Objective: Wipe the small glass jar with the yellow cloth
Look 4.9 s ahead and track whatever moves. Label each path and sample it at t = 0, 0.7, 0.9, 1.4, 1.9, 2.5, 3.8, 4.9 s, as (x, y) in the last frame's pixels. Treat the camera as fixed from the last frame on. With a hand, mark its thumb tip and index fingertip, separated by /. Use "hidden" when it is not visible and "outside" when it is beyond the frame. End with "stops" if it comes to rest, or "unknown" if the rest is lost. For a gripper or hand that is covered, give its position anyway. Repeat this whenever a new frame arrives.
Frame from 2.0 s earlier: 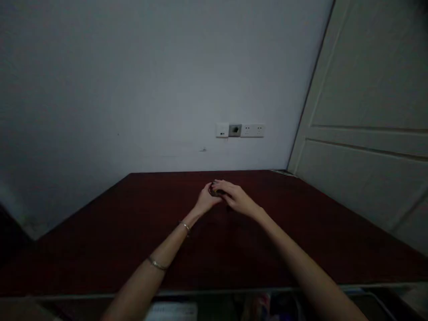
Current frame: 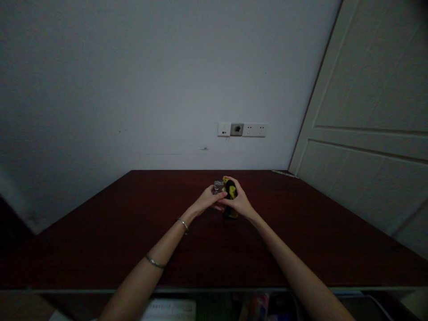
left hand: (227, 194)/(225, 189) (226, 206)/(220, 187) (225, 203)/(218, 186) (226, 198)/(220, 185) (225, 197)/(218, 186) (225, 199)/(217, 185) (228, 203)/(219, 186) (228, 204)/(219, 185)
right hand: (220, 200)/(225, 178) (220, 196)/(224, 180) (222, 195)/(224, 179) (225, 190)/(222, 183) (226, 189)/(222, 181) (225, 191)/(220, 185) (222, 188)/(215, 188) (226, 188)/(222, 187)

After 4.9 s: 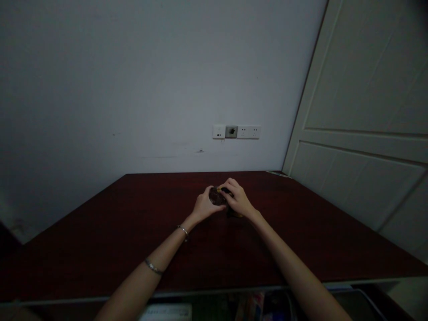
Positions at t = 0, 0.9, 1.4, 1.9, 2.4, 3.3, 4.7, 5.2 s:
left hand: (224, 206)/(215, 187) (217, 199)/(210, 186) (220, 201)/(211, 187) (220, 200)/(212, 187) (219, 199)/(212, 187) (220, 194)/(219, 191) (224, 206)/(219, 190) (224, 207)/(219, 194)
right hand: (222, 191)/(218, 191) (218, 191)/(212, 188) (220, 190)/(215, 187) (220, 190)/(215, 188) (220, 195)/(215, 191) (215, 204)/(219, 181) (224, 186)/(220, 180) (224, 188)/(218, 182)

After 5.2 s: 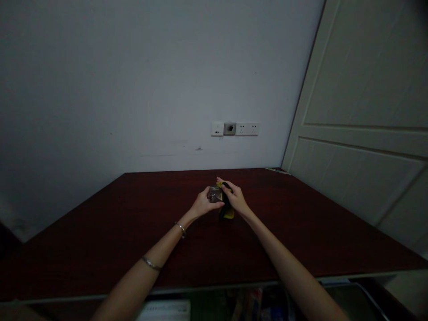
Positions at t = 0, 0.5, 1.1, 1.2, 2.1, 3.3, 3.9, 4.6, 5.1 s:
yellow and black cloth: (227, 202) (226, 201) (226, 202) (227, 202) (226, 205) (227, 192) (227, 188) (223, 200) (225, 199)
right hand: (222, 186)/(217, 180) (222, 186)/(217, 180) (222, 186)/(217, 181) (223, 185)/(218, 180) (218, 194)/(212, 188) (218, 206)/(206, 202) (216, 201)/(206, 195) (221, 199)/(209, 193) (225, 197)/(214, 191)

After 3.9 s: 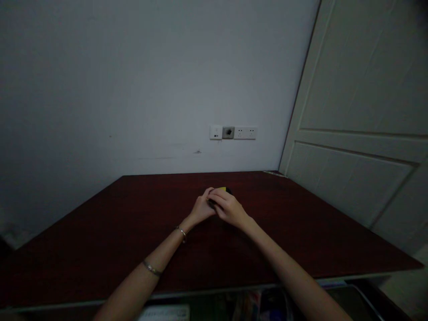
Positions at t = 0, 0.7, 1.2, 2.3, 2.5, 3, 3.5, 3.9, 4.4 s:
small glass jar: (213, 202) (212, 198) (213, 197) (212, 195) stops
yellow and black cloth: (226, 192) (222, 203) (224, 202) (225, 198) (222, 199) (221, 202) (222, 204) stops
left hand: (218, 207)/(215, 190) (219, 206)/(213, 190) (221, 205)/(215, 191) (221, 203)/(214, 190) (220, 202)/(213, 189) (217, 199)/(217, 192) (214, 206)/(216, 194) (216, 209)/(208, 181) (217, 208)/(211, 190)
right hand: (215, 204)/(205, 198) (220, 202)/(209, 197) (223, 200)/(213, 195) (219, 184)/(216, 180) (220, 187)/(217, 180) (210, 206)/(215, 182) (212, 200)/(217, 183) stops

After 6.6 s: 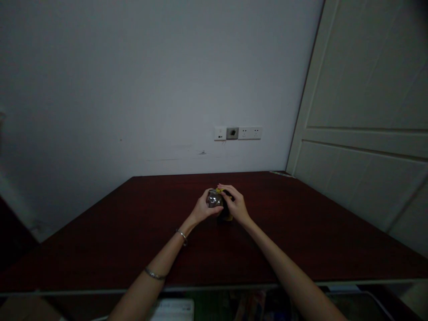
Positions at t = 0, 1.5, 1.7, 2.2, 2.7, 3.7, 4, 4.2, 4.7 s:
yellow and black cloth: (225, 205) (235, 205) (235, 207) (232, 206) (232, 206) (224, 207) (225, 208) (228, 210) (224, 204)
right hand: (223, 192)/(218, 189) (222, 192)/(214, 191) (221, 197)/(211, 196) (218, 192)/(210, 192) (219, 192)/(211, 192) (220, 197)/(214, 193) (222, 194)/(218, 191) (222, 195)/(218, 193) (222, 202)/(216, 199)

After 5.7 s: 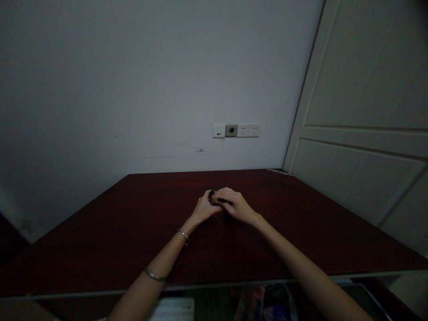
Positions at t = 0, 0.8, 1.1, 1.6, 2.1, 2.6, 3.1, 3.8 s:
left hand: (223, 208)/(217, 194) (222, 205)/(216, 190) (223, 205)/(218, 191) (222, 204)/(216, 192) (220, 203)/(215, 193) (219, 199)/(218, 197) (218, 197)/(220, 200) (224, 212)/(218, 193)
right hand: (220, 200)/(213, 199) (223, 190)/(217, 187) (224, 202)/(215, 197) (222, 197)/(215, 193) (222, 188)/(217, 183) (215, 210)/(218, 185) (215, 209)/(220, 185) (218, 200)/(221, 187)

